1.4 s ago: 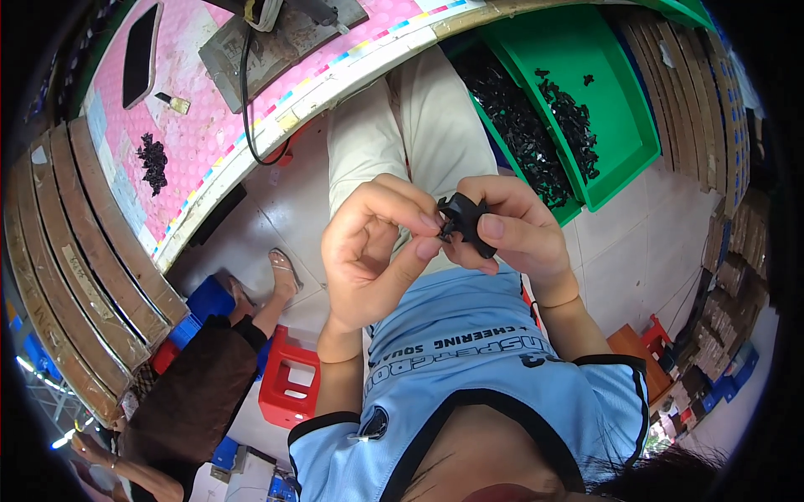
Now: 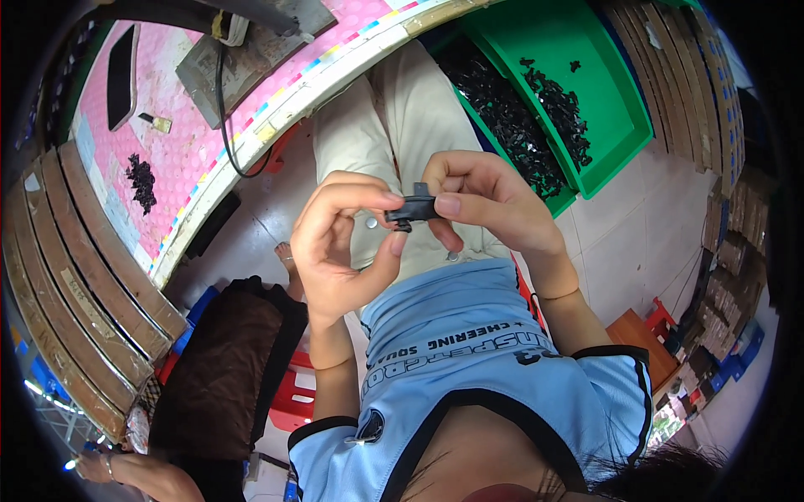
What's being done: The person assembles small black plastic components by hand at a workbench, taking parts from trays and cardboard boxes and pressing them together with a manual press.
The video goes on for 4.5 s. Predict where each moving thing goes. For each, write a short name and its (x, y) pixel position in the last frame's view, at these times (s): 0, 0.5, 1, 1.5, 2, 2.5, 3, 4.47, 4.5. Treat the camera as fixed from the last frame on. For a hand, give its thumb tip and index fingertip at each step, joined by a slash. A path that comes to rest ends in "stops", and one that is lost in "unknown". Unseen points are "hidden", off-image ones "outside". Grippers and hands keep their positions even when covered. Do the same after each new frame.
curved black plastic part: (416, 207) (423, 178) (421, 174) (371, 118) (356, 64) (339, 49) (334, 45) (355, 77) (356, 80)
small black plastic clip: (402, 226) (407, 198) (403, 191) hidden hidden hidden hidden hidden hidden
left hand: (404, 236)/(393, 195) (408, 204)/(392, 176) (404, 197)/(384, 187) (359, 137)/(366, 126) (340, 113)/(346, 77) (325, 100)/(333, 63) (315, 102)/(331, 57) (341, 133)/(350, 92) (342, 135)/(351, 95)
right hand: (436, 208)/(439, 217) (451, 178)/(434, 180) (453, 181)/(440, 171) (398, 126)/(395, 113) (387, 62)/(384, 52) (374, 47)/(367, 38) (375, 42)/(364, 29) (392, 76)/(382, 64) (394, 79)/(384, 67)

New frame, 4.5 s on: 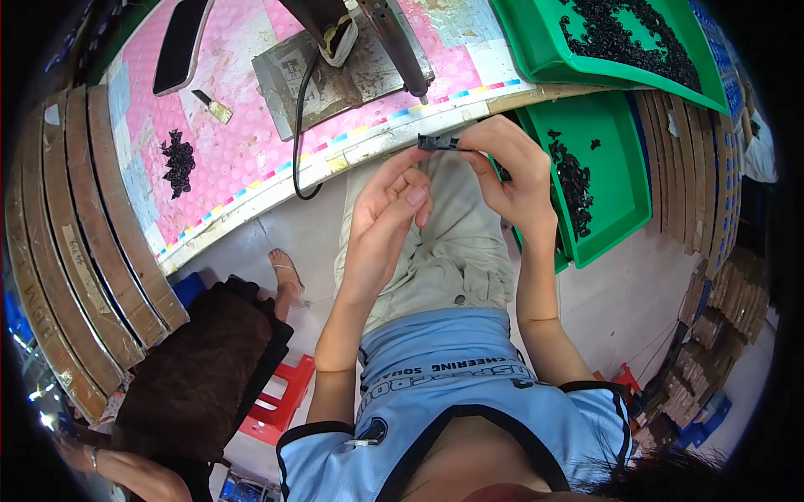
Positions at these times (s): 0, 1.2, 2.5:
left hand: (419, 192)/(429, 153) (430, 221)/(436, 219) (177, 194)/(169, 196)
right hand: (470, 151)/(469, 141) (556, 170)/(559, 173) (488, 159)/(492, 153)

